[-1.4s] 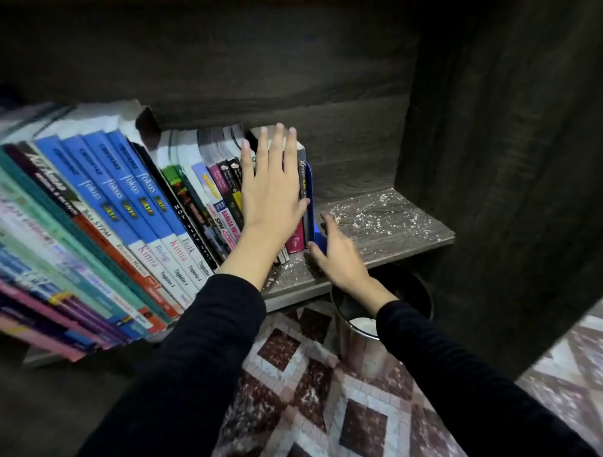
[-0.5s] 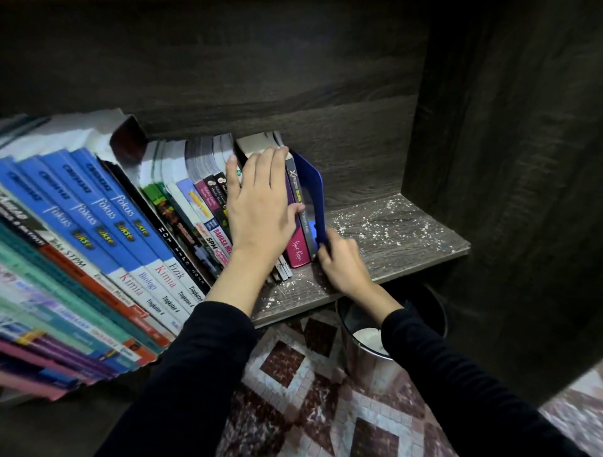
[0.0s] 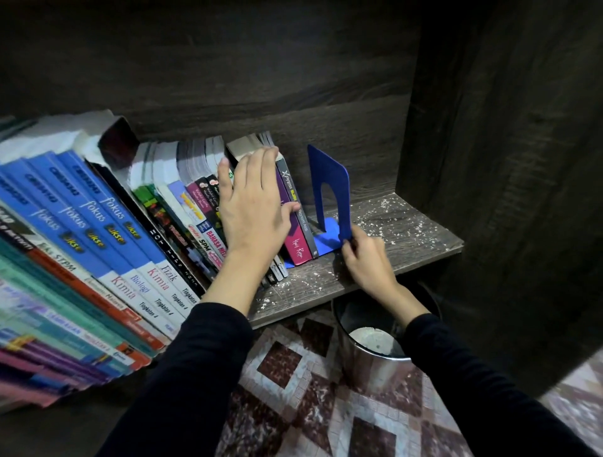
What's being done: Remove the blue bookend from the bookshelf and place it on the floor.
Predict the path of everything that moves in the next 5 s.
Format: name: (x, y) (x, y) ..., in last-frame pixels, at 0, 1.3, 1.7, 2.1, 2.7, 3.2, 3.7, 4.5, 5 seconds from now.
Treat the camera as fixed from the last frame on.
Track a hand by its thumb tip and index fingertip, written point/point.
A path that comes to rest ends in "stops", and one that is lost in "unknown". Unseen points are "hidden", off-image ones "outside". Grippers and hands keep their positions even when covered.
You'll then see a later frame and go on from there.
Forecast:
blue metal bookend: (332, 203) (428, 207) (513, 221) outside outside outside outside outside outside
left hand: (295, 202)/(264, 151) (337, 210)/(304, 151) (395, 267)/(396, 262) (446, 371)/(439, 358) outside outside outside (461, 453)/(451, 443) (380, 364)/(374, 339)
right hand: (346, 238)/(342, 223) (433, 248)/(430, 233) (515, 275)/(505, 248) outside outside outside outside outside/(562, 455) (475, 384)/(465, 349)

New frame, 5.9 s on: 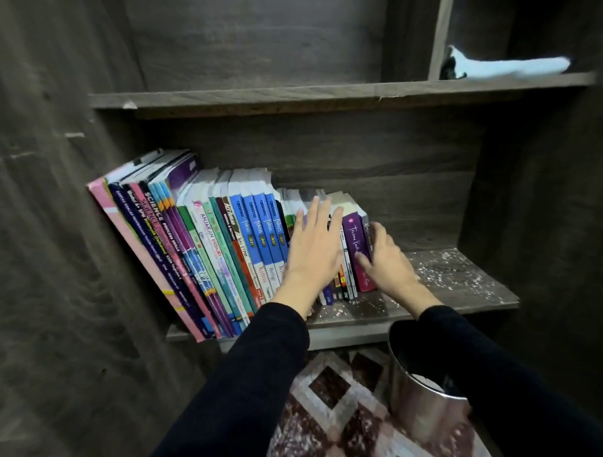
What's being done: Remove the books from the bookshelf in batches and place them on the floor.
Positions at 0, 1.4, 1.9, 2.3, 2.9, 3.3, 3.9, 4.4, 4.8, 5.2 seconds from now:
grey Ekonomi Asas book and purple novel: (356, 245) (354, 234) (355, 232) (377, 212) (321, 238) (291, 311) (283, 418) (274, 405) (257, 401) (262, 402)
left hand: (342, 242)/(337, 197) (347, 236)/(331, 202) (348, 235)/(333, 200) (401, 213)/(347, 195) (340, 240)/(333, 237) (261, 353)/(266, 347) (262, 419)/(271, 399) (263, 402)/(249, 420) (250, 399)/(239, 413) (255, 407)/(246, 412)
right hand: (356, 252)/(375, 221) (352, 269)/(369, 250) (357, 264)/(376, 244) (379, 252)/(403, 227) (369, 255)/(355, 230) (310, 351)/(313, 285) (286, 454)/(291, 414) (269, 411)/(270, 409) (267, 419)/(266, 405) (270, 422)/(276, 402)

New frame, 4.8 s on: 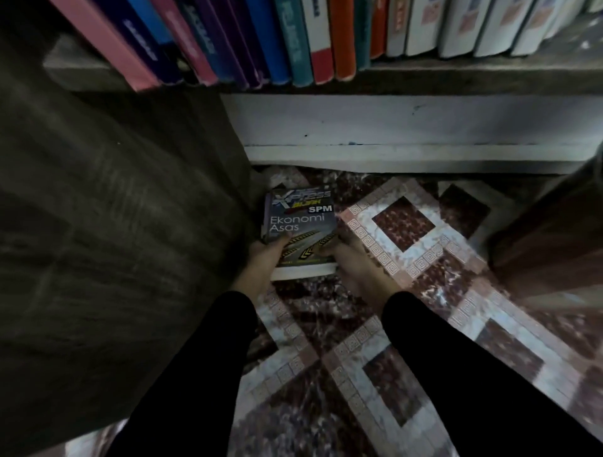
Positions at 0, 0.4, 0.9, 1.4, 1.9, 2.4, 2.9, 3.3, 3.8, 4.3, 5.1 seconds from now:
grey Ekonomi Asas book and purple novel: (301, 231) (307, 232) (306, 236) (337, 269) stops
left hand: (291, 227)/(275, 239) (297, 237)/(284, 239) (296, 261)/(273, 239) (340, 285)/(320, 262) outside unknown
right hand: (315, 255)/(314, 239) (319, 258)/(327, 235) (324, 263)/(334, 256) (399, 273)/(404, 273) outside unknown

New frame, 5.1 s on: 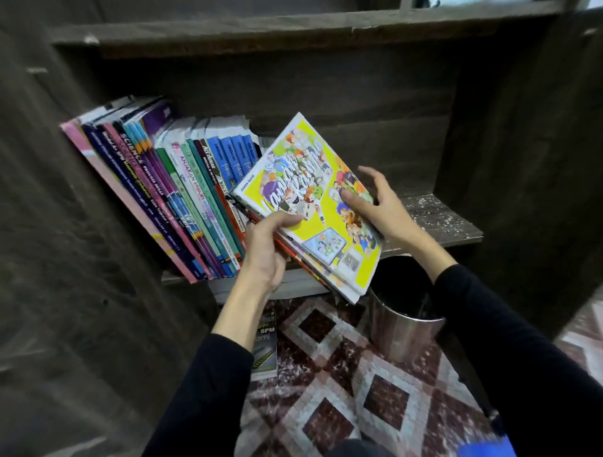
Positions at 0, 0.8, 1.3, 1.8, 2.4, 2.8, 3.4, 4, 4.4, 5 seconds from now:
book bunch with yellow cartoon cover: (309, 207) (270, 336) (271, 339) (253, 333) stops
book bunch with Cerita Hantu cover: (303, 210) (303, 210) (303, 210) (303, 210) (303, 210) (303, 210) (303, 210) (303, 210) (306, 194) (305, 189)
left hand: (299, 220)/(304, 217) (261, 329)/(265, 319) (257, 348)/(249, 364) (245, 348)/(230, 360) (254, 364)/(243, 355) (282, 341)/(277, 332) (295, 188)/(294, 150) (286, 195)/(277, 154) stops
right hand: (336, 191)/(347, 176) (290, 337)/(298, 327) (271, 327)/(291, 335) (270, 362)/(266, 344) (277, 358)/(280, 358) (309, 335)/(316, 340) (315, 218)/(323, 212) (297, 210)/(314, 196) (303, 209)/(318, 194) (306, 222)/(321, 206)

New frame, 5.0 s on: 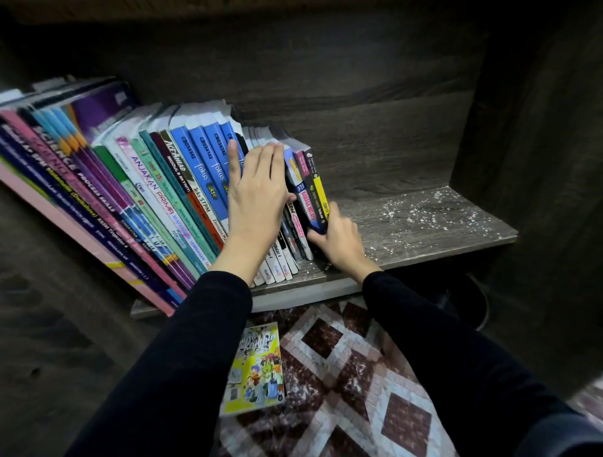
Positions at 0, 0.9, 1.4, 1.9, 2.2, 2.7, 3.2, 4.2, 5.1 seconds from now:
book bunch with Cerita Hantu cover: (307, 190) (354, 152) (336, 171) (288, 228) (264, 309) (263, 332) (321, 343) (365, 362) (327, 349)
left hand: (284, 199)/(266, 147) (368, 120)/(350, 173) (349, 164)/(341, 174) (263, 208)/(273, 202) (202, 286)/(241, 275) (200, 319)/(215, 322) (285, 320)/(287, 321) (347, 349)/(342, 351) (307, 369)/(301, 357)
right hand: (308, 228)/(326, 207) (353, 223)/(373, 202) (343, 244)/(361, 202) (329, 238)/(326, 234) (289, 307)/(319, 254) (288, 319)/(311, 306) (357, 326)/(356, 339) (373, 375)/(372, 360) (337, 361)/(339, 358)

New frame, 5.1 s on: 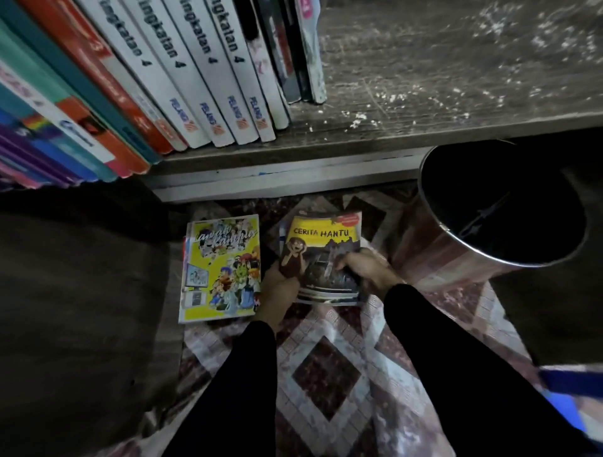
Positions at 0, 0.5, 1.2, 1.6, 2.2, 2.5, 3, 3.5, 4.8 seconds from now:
book bunch with Cerita Hantu cover: (322, 256) (318, 261) (322, 279) (322, 279) (322, 279) (322, 279) (322, 279) (322, 279) hidden
white and green book bunch: (297, 49) (297, 49) (297, 49) (297, 49) outside outside outside outside (342, 274)
left hand: (294, 278)/(288, 262) (299, 296)/(289, 278) (319, 166)/(318, 139) unknown
right hand: (334, 271)/(337, 267) (342, 267)/(350, 263) (371, 142)/(379, 147) outside outside outside outside unknown

